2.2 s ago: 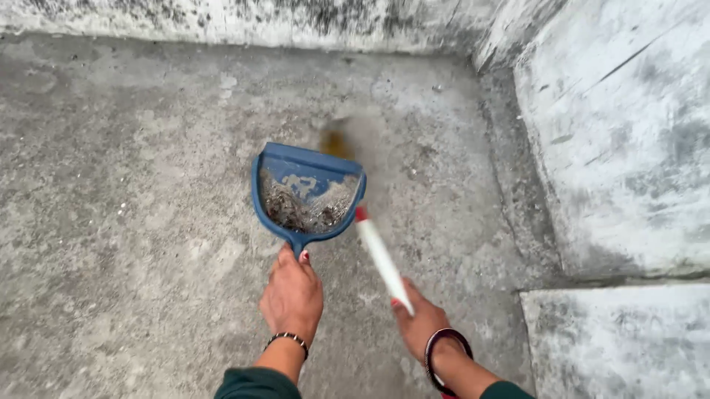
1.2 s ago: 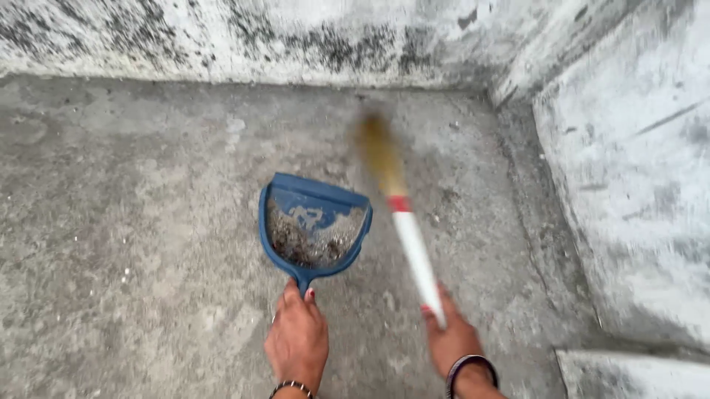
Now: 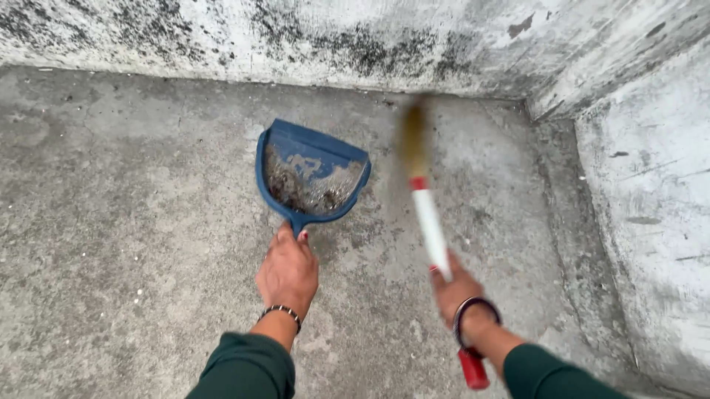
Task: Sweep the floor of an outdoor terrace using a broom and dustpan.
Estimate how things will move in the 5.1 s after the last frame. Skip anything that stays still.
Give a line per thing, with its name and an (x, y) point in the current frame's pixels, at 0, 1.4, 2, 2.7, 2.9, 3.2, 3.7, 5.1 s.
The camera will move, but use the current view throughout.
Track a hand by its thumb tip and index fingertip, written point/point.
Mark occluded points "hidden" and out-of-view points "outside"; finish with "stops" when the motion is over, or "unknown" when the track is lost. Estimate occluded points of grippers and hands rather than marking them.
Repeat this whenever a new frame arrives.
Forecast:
blue plastic dustpan: (312, 174) (388, 143) (426, 166) (392, 180) (401, 163) (405, 154) (361, 151) (379, 151)
grass broom with red and white handle: (422, 197) hidden (540, 196) (499, 212) (496, 210) (494, 208) (442, 195) (411, 204)
left hand: (302, 235)/(286, 224) (381, 198)/(362, 189) (405, 219)/(388, 207) (389, 214)/(376, 213) (394, 193)/(384, 200) (395, 174)/(385, 181) (356, 173)/(351, 186) (357, 175)/(351, 180)

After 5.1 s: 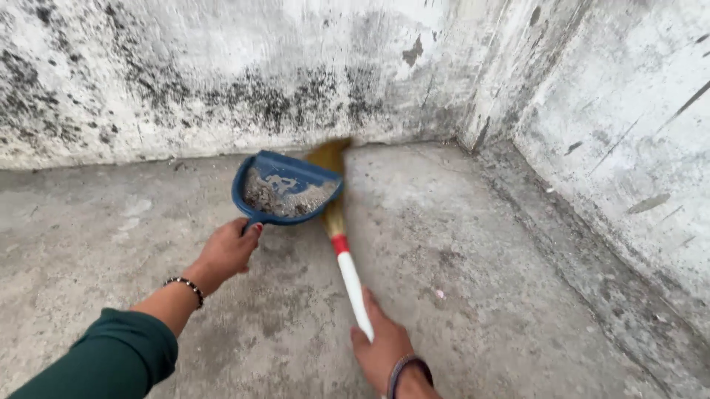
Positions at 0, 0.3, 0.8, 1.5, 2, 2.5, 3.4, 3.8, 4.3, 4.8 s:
blue plastic dustpan: (286, 190) (296, 172) (173, 235) (131, 244) (128, 246) (114, 253) (127, 246) (134, 237) (110, 247) (64, 281)
grass broom with red and white handle: (343, 252) (453, 250) (365, 241) (253, 278) (301, 217) (298, 184) (283, 202) (272, 188) (273, 202) (264, 226)
left hand: (259, 223)/(257, 236) (268, 210)/(263, 223) (130, 273)/(125, 274) (86, 257)/(85, 259) (66, 270)/(66, 278) (44, 277)/(47, 286) (59, 285)/(58, 283) (69, 275)/(69, 269) (27, 293)/(28, 292) unknown
right hand: (365, 327)/(380, 285) (433, 319)/(457, 284) (362, 319)/(385, 275) (335, 344)/(340, 292) (380, 260)/(350, 228) (349, 221)/(336, 200) (336, 226)/(319, 201) (327, 234)/(313, 207) (321, 241)/(310, 214) (314, 263)/(302, 234)

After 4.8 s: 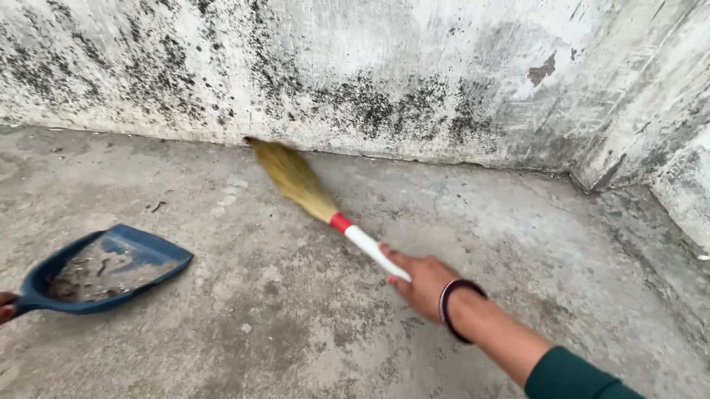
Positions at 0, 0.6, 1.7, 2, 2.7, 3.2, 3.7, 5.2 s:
blue plastic dustpan: (158, 239) (116, 260) (118, 271) (158, 247) (357, 216) (302, 226) (176, 218) outside
grass broom with red and white handle: (346, 227) (306, 214) (338, 223) (287, 251) (619, 283) (394, 278) (329, 241) (207, 271)
right hand: (392, 277)/(382, 243) (351, 258)/(343, 228) (376, 283)/(370, 245) (350, 322)/(342, 285) (647, 362)/(666, 330) (417, 367)/(422, 319) (347, 313)/(356, 271) (225, 344)/(240, 300)

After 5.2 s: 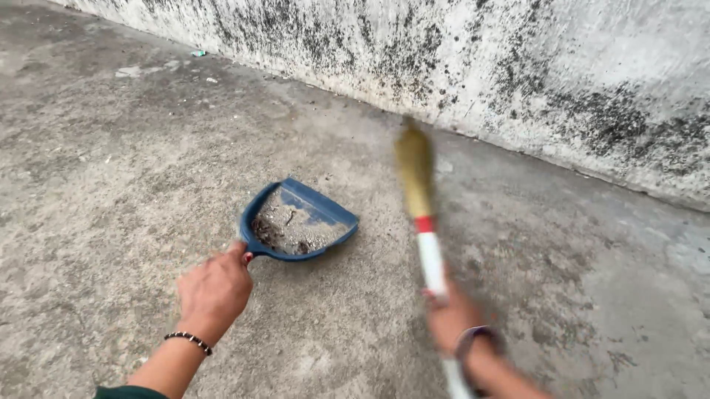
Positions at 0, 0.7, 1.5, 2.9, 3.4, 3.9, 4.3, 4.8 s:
blue plastic dustpan: (295, 221) (239, 264) (261, 196) (243, 127) (277, 121) (273, 140) (302, 142) (237, 198)
grass broom with red and white handle: (426, 232) (395, 201) (364, 170) (334, 109) (311, 96) (312, 107) (336, 94) (258, 155)
left hand: (245, 257)/(243, 252) (180, 319)/(177, 305) (232, 230)/(229, 242) (212, 155)/(206, 163) (259, 152)/(253, 157) (256, 168)/(250, 170) (286, 173)/(281, 180) (223, 236)/(216, 244)

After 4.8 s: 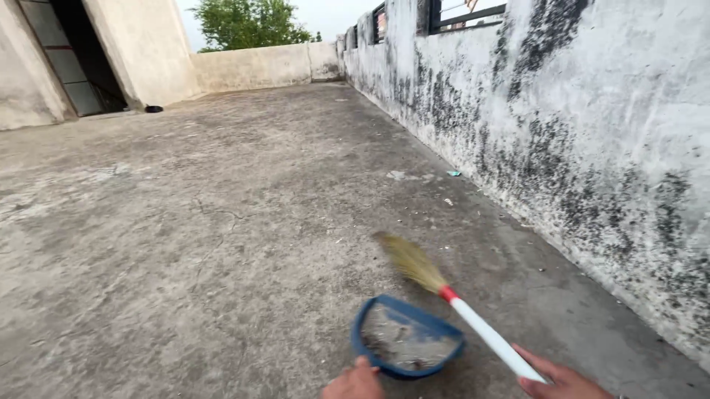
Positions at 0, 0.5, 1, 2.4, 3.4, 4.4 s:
blue plastic dustpan: (406, 337) (418, 344) (420, 347) (310, 397) (259, 386) (170, 353)
grass broom with red and white handle: (454, 299) (489, 291) (533, 302) (420, 381) (326, 373) outside
left hand: (372, 367)/(364, 369) (380, 374)/(373, 379) (382, 375)/(375, 381) outside outside outside
right hand: (525, 374)/(521, 350) (548, 358)/(546, 334) (587, 373)/(590, 345) outside outside outside

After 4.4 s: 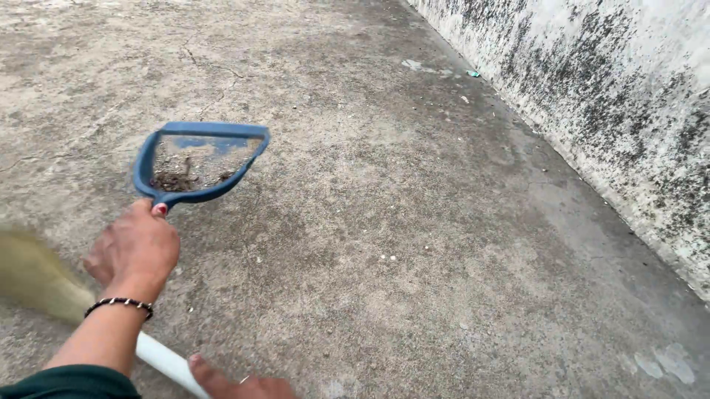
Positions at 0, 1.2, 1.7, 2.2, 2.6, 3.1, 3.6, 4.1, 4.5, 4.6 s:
blue plastic dustpan: (195, 162) (293, 175) (315, 150) (332, 163) (329, 145) (346, 171) (390, 112) (401, 61) (447, 42) (448, 52)
grass broom with red and white handle: (124, 336) (375, 163) (383, 243) (407, 137) (329, 198) (500, 157) (515, 94) (445, 105) (526, 115) (546, 119)
left hand: (159, 206)/(151, 209) (252, 209)/(246, 213) (273, 183)/(266, 186) (291, 195)/(285, 202) (286, 180)/(279, 186) (307, 202)/(299, 207) (357, 134)/(347, 141) (370, 63)/(359, 78) (412, 54)/(405, 72) (415, 65)/(407, 76)
right hand: (218, 376)/(214, 336) (421, 219)/(417, 200) (477, 279)/(456, 250) (448, 204)/(448, 185) (401, 229)/(404, 233) (468, 213)/(475, 208) (493, 137)/(492, 149) (447, 147)/(448, 151) (528, 171)/(531, 163) (548, 179)/(550, 170)

